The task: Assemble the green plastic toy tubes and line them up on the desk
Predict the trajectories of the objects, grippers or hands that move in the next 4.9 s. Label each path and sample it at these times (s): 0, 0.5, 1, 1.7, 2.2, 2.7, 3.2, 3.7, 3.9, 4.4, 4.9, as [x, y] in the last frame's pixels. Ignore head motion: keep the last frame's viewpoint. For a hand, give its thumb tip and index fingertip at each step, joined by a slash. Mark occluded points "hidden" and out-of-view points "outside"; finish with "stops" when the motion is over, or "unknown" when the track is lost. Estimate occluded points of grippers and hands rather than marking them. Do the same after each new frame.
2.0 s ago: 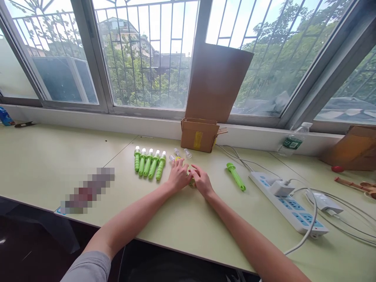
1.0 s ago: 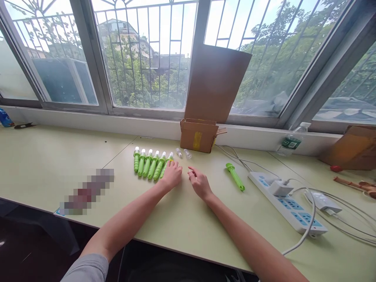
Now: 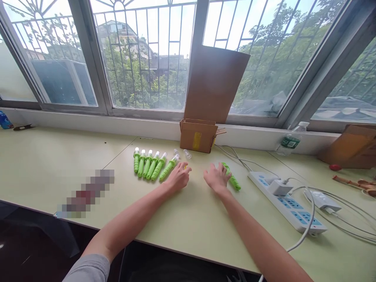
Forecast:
green toy tube without cap: [231, 178] [229, 178] [240, 178] [234, 177] [221, 176] [198, 174] [197, 174] [198, 174] [198, 174] [199, 174] [203, 177]
left hand: [188, 176]/[192, 172] [185, 175]/[192, 171] [183, 174]/[188, 172] [185, 174]/[189, 171] [185, 173]/[189, 171] [181, 167]/[184, 163] [183, 167]/[186, 163] [184, 168]/[185, 164] [184, 169]/[185, 165] [188, 170]/[188, 165] [194, 173]/[193, 167]
right hand: [207, 172]/[210, 166] [210, 171]/[214, 168] [212, 171]/[216, 168] [216, 170]/[219, 168] [214, 172]/[218, 172] [197, 175]/[195, 171] [196, 176]/[192, 171] [197, 175]/[193, 169] [196, 175]/[192, 169] [197, 175]/[193, 169] [197, 175]/[192, 164]

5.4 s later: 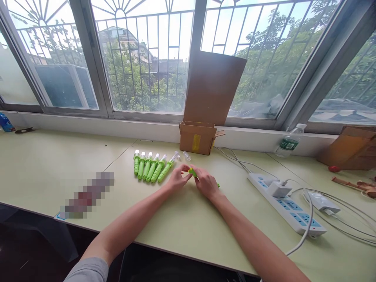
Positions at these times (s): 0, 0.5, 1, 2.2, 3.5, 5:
green toy tube without cap: [203, 179] [203, 179] [202, 179] [200, 177] [199, 183] [200, 187]

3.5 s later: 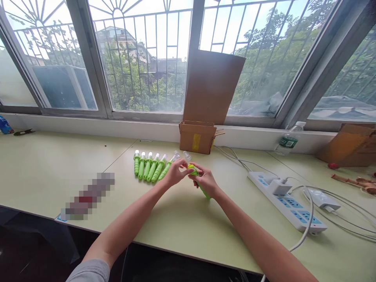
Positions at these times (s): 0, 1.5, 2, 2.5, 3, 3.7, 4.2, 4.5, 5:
green toy tube without cap: [200, 183] [201, 186] [202, 187] [197, 183] [197, 184] [198, 183] [193, 176] [194, 178] [195, 179]
small yellow plastic piece: [191, 166] [192, 167] [192, 167] [189, 165] [189, 165] [189, 165] [185, 162] stops
right hand: [190, 176]/[189, 164] [192, 176]/[189, 167] [193, 175]/[188, 168] [191, 171]/[187, 169] [193, 170]/[188, 168] [194, 169]/[191, 174] [190, 174]/[189, 177] stops

